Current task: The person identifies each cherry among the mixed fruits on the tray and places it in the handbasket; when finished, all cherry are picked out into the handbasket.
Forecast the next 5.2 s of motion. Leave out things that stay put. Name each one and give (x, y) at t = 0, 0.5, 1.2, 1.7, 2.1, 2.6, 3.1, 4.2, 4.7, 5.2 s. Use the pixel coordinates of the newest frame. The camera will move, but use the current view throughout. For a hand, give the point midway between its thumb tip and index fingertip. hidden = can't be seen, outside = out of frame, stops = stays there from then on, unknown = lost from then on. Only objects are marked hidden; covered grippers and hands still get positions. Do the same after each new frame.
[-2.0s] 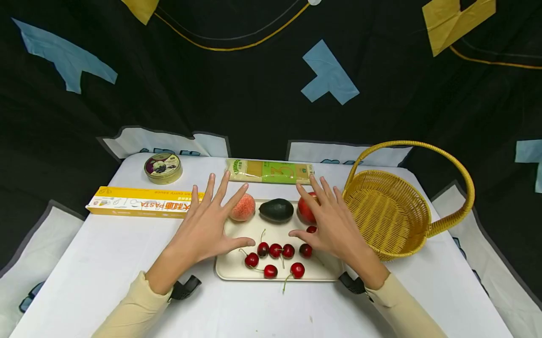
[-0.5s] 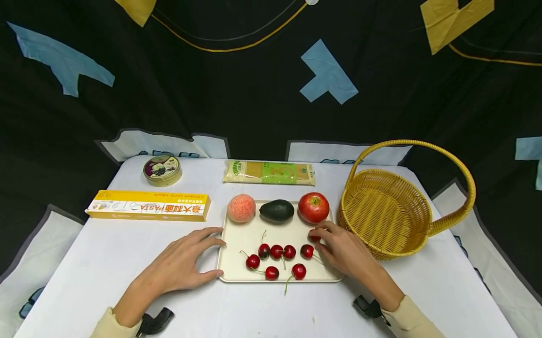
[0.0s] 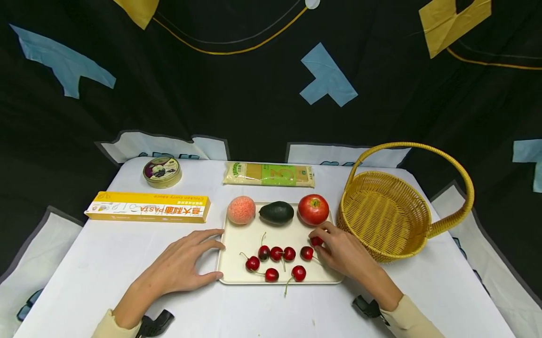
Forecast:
red cherry: (317, 240) (326, 227) (358, 207) (362, 211) (363, 214) stops
right hand: (307, 242) (315, 230) (348, 208) (353, 212) (353, 214) (350, 214) (352, 213) (319, 237) (302, 256) (299, 257)

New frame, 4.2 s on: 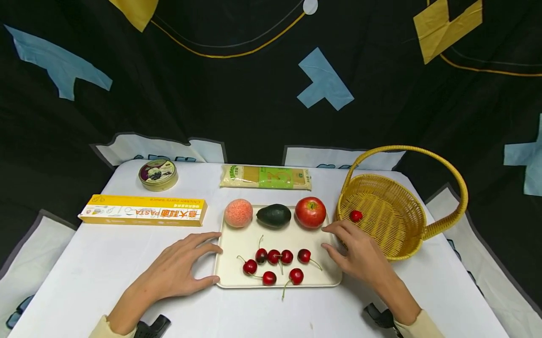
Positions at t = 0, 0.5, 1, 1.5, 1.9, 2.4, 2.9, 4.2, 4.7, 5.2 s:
red cherry: (304, 256) (304, 256) (302, 256) (303, 254) (313, 247) (332, 232) (348, 222) (356, 218) stops
right hand: (316, 240) (299, 259) (296, 260) (295, 257) (304, 251) (322, 235) (339, 224) (346, 217) stops

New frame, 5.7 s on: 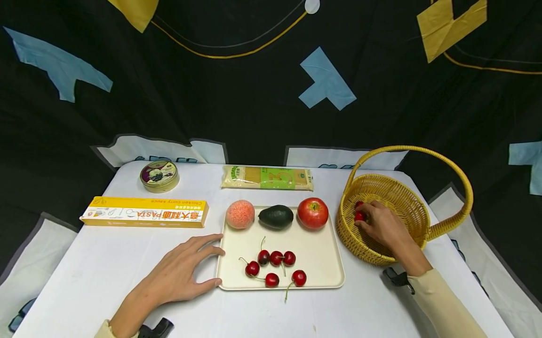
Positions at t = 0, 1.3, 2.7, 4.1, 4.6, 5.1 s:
red cherry: (299, 278) (299, 278) (300, 279) (347, 222) (358, 217) (360, 219)
right hand: (349, 216) (327, 229) (291, 283) (339, 223) (351, 217) (351, 218)

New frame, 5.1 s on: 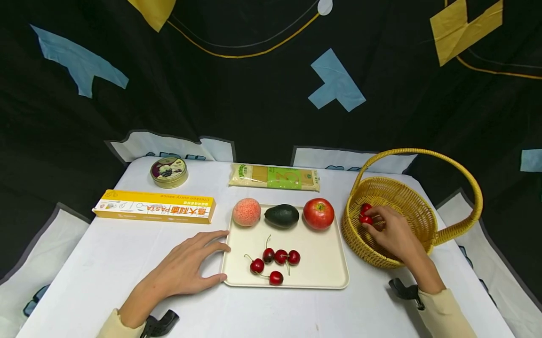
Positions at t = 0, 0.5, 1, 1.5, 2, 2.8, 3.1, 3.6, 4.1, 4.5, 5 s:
red cherry: (294, 257) (294, 257) (294, 257) (294, 257) (294, 257) (294, 257) (294, 257) (294, 257) (296, 260) (302, 253) (333, 226)
right hand: (357, 220) (355, 220) (354, 221) (353, 221) (352, 212) (320, 224) (305, 236) (290, 253) (287, 262) (292, 255) (324, 229)

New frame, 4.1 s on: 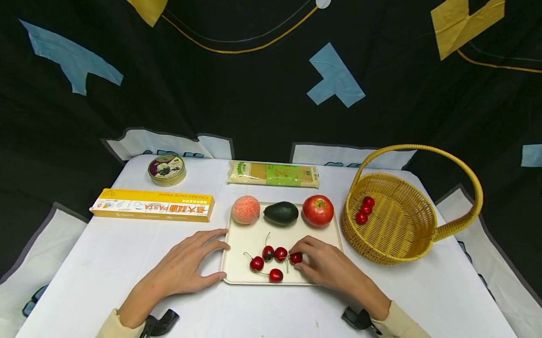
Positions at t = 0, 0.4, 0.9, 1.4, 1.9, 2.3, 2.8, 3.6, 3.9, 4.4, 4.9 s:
red cherry: (296, 257) (301, 250) (332, 224) (355, 216) (363, 217) (362, 223) stops
right hand: (286, 260) (292, 253) (323, 227) (346, 217) (353, 218) (352, 222) (350, 224) (349, 222) (351, 210) (330, 212) (296, 230)

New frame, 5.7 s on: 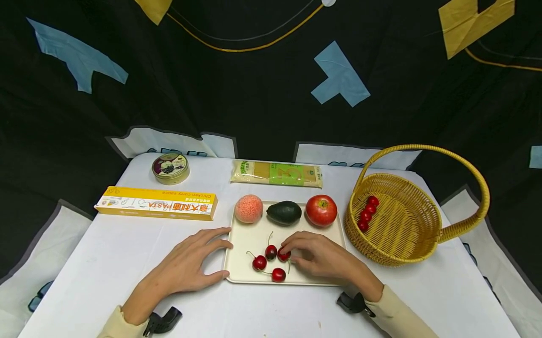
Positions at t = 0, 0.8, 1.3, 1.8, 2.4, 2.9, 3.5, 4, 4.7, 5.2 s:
red cherry: (284, 253) (291, 252) (308, 238) (329, 224) (358, 217) (376, 212) (385, 209) (387, 209) (385, 211) (384, 206)
right hand: (280, 257) (284, 255) (300, 242) (320, 228) (350, 218) (369, 213) (377, 209) (378, 209) (376, 212) (378, 206)

